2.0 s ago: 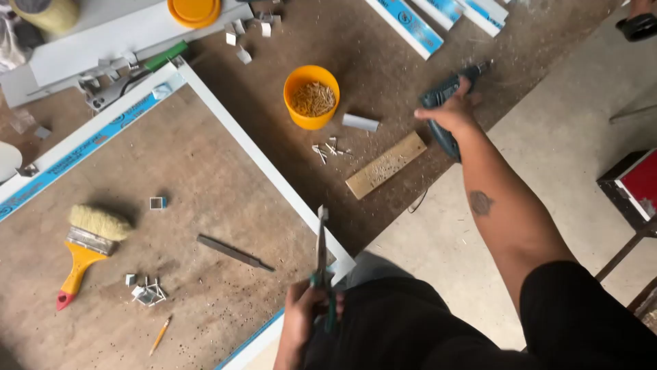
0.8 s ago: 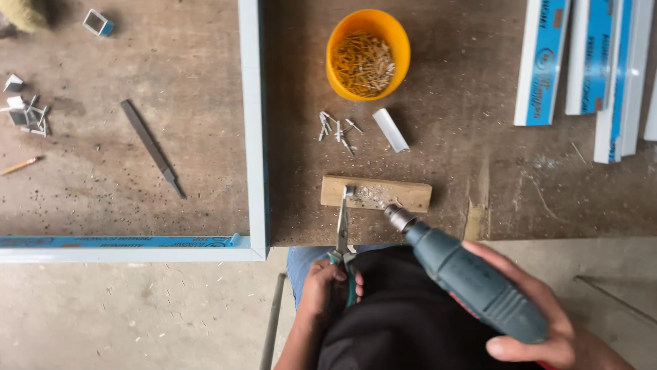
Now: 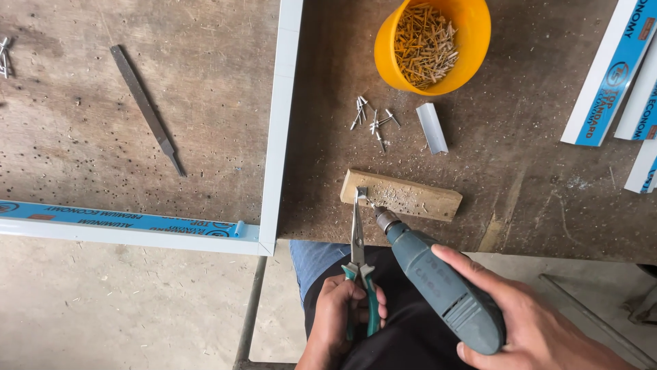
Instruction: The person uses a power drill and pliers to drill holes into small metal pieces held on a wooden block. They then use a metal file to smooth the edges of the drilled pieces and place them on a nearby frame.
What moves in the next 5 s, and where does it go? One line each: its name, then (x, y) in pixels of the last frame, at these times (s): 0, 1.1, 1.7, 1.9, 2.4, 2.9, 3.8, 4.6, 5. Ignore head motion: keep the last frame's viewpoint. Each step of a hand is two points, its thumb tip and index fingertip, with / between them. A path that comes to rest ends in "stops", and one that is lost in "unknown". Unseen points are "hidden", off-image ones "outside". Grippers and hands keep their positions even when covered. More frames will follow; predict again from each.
dark teal power drill: (443, 286) (448, 288) (446, 288) (436, 286) (429, 288) (428, 284) (424, 280) (420, 276) (416, 271)
left hand: (361, 296)/(371, 287) (365, 308)/(379, 297) (367, 309)/(381, 295) (369, 307)/(381, 299) (365, 308)/(383, 297) (365, 307)/(381, 296) (366, 308)/(382, 296) stops
right hand: (465, 347)/(434, 247) (475, 353)/(438, 241) (476, 349)/(437, 243) (460, 356)/(426, 239) outside/(419, 239) (449, 365)/(414, 232) (428, 368)/(410, 225) (452, 338)/(400, 222) (449, 331)/(399, 225)

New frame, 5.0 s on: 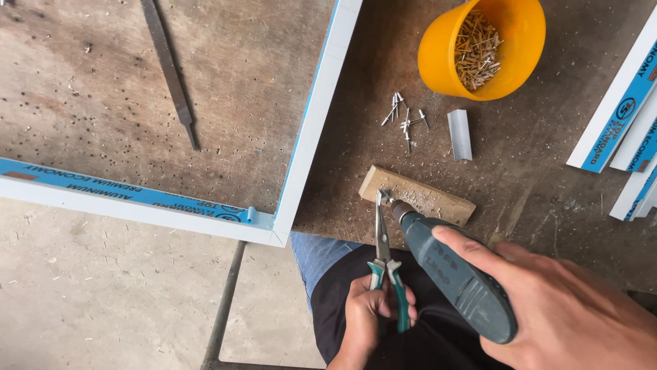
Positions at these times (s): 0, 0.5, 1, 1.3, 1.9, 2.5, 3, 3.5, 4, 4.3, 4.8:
dark teal power drill: (454, 271) (586, 309) (525, 306) (497, 303) (481, 295) (475, 294) (474, 295) stops
right hand: (488, 334)/(438, 223) outside/(534, 251) (539, 365)/(515, 252) (510, 365)/(482, 255) (497, 359)/(469, 250) (494, 357)/(462, 250) stops

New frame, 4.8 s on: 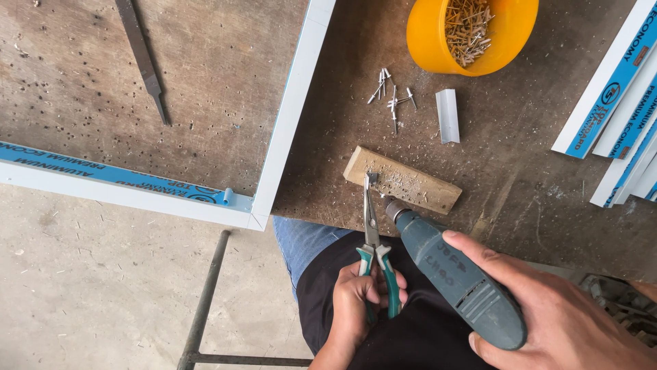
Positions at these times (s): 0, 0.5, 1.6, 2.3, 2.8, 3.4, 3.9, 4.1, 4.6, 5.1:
dark teal power drill: (457, 275) (442, 282) (432, 282) (427, 262) (587, 279) (527, 212) (496, 207) stops
teal-handled long-nose pliers: (372, 241) (372, 240) (373, 240) (374, 241) (381, 243) (328, 250) (31, 149) (71, 121) (58, 153) outside
small aluminum angle bracket: (372, 177) (370, 178) (372, 176) (372, 178) (409, 173) (391, 188) (118, 69) (168, 70) (190, 71) (97, 0)
left hand: (375, 299)/(393, 283) (380, 299)/(397, 286) (378, 297)/(397, 285) (380, 296)/(400, 283) (375, 297)/(388, 287) (299, 323)/(318, 305) outside/(28, 204) (16, 170)/(20, 166) outside/(9, 186) outside
right hand: (481, 338)/(449, 229) (475, 341)/(426, 224) outside/(418, 230) (434, 343)/(408, 216) (575, 344)/(602, 235) (486, 237)/(546, 207) (430, 203)/(472, 151) (213, 106)/(206, 97) (202, 70)/(194, 74) (100, 19)/(106, 18)

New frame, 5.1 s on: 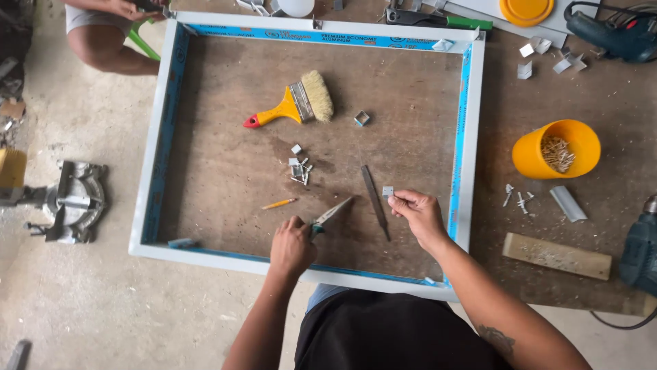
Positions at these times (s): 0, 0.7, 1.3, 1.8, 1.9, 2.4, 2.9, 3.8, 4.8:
dark teal power drill: (641, 253) (641, 253) (641, 253) (641, 253) (641, 253) (641, 253) (641, 253) outside outside
teal-handled long-nose pliers: (320, 221) (237, 226) (258, 233) (368, 245) (392, 250) (467, 280) (469, 297) (463, 314) (560, 309)
small aluminum angle bracket: (388, 191) (356, 208) stops
small aluminum angle bracket: (297, 149) (297, 149) (307, 170) (422, 204) (445, 206) (517, 227) (516, 246) (502, 273) (543, 265)
left hand: (307, 245)/(308, 236) (223, 260)/(230, 250) (232, 268)/(253, 261) (335, 280)/(368, 266) (359, 283)/(390, 273) (436, 321)/(465, 302) (436, 336)/(465, 325) (440, 342)/(443, 330) (576, 354)/(572, 316)
right hand: (392, 198)/(389, 197) (326, 171)/(331, 166) (312, 174)/(305, 169) (429, 208)/(429, 206) (456, 214)/(458, 211) (536, 231)/(541, 236) (531, 251)/(535, 254) (641, 277)/outside outside

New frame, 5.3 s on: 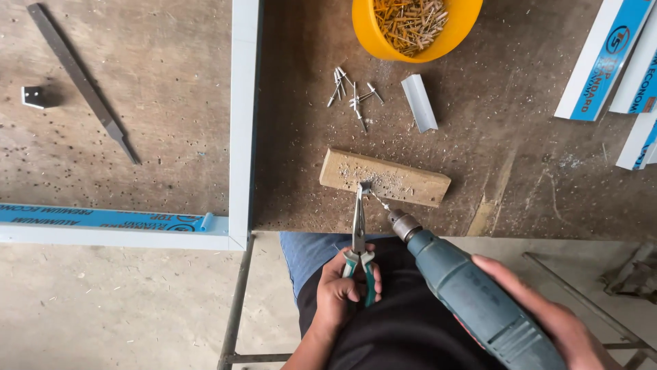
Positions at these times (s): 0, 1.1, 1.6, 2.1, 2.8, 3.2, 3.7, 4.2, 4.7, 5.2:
dark teal power drill: (480, 300) (451, 292) (455, 286) (442, 287) (444, 272) (442, 273) (513, 278) (520, 268) (444, 265) (435, 265)
small aluminum angle bracket: (364, 187) (367, 188) (366, 187) (365, 187) (364, 189) (365, 190) (363, 180) (339, 182) stops
left hand: (354, 299)/(374, 251) (362, 302)/(380, 254) (359, 302)/(384, 257) (358, 301)/(382, 259) (364, 303)/(385, 258) (367, 304)/(387, 258) (368, 297)/(374, 261) (356, 302)/(371, 250) stops
right hand: (490, 323)/(474, 260) (470, 364)/(436, 231) (486, 360)/(433, 221) outside/(425, 228) (472, 343)/(418, 215) (474, 348)/(421, 224) (552, 354)/(489, 237) (538, 349)/(504, 229) (456, 338)/(430, 222) (447, 336)/(417, 226)

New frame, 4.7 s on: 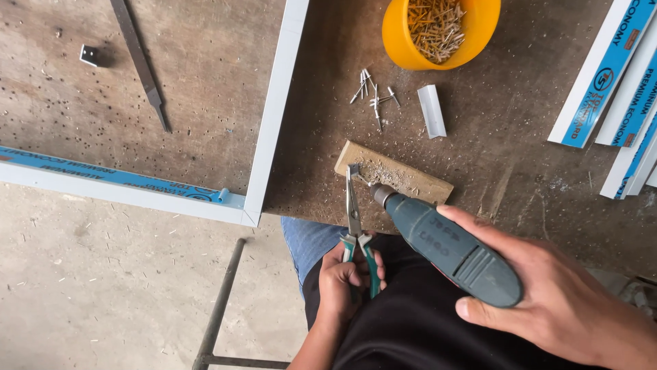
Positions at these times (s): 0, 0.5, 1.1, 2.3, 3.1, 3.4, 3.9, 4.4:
dark teal power drill: (450, 247) (440, 246) (435, 250) (432, 252) (413, 246) (421, 231) (414, 234) (401, 244)
wooden block: (394, 175) (394, 175) (394, 175) (394, 175) (394, 175) (394, 175) (394, 175) (377, 198)
left hand: (358, 281)/(376, 237) (356, 283)/(374, 237) (356, 282)/(375, 238) (355, 282)/(376, 236) (356, 282)/(374, 240) (356, 280)/(374, 239) (357, 282)/(374, 241) (362, 286)/(376, 256)
right hand: (460, 306)/(442, 204) (452, 303)/(429, 207) (445, 309)/(425, 209) (441, 309)/(421, 208) (444, 303)/(388, 190) (457, 282)/(395, 181) (447, 287)/(385, 186) (408, 300)/(387, 199)

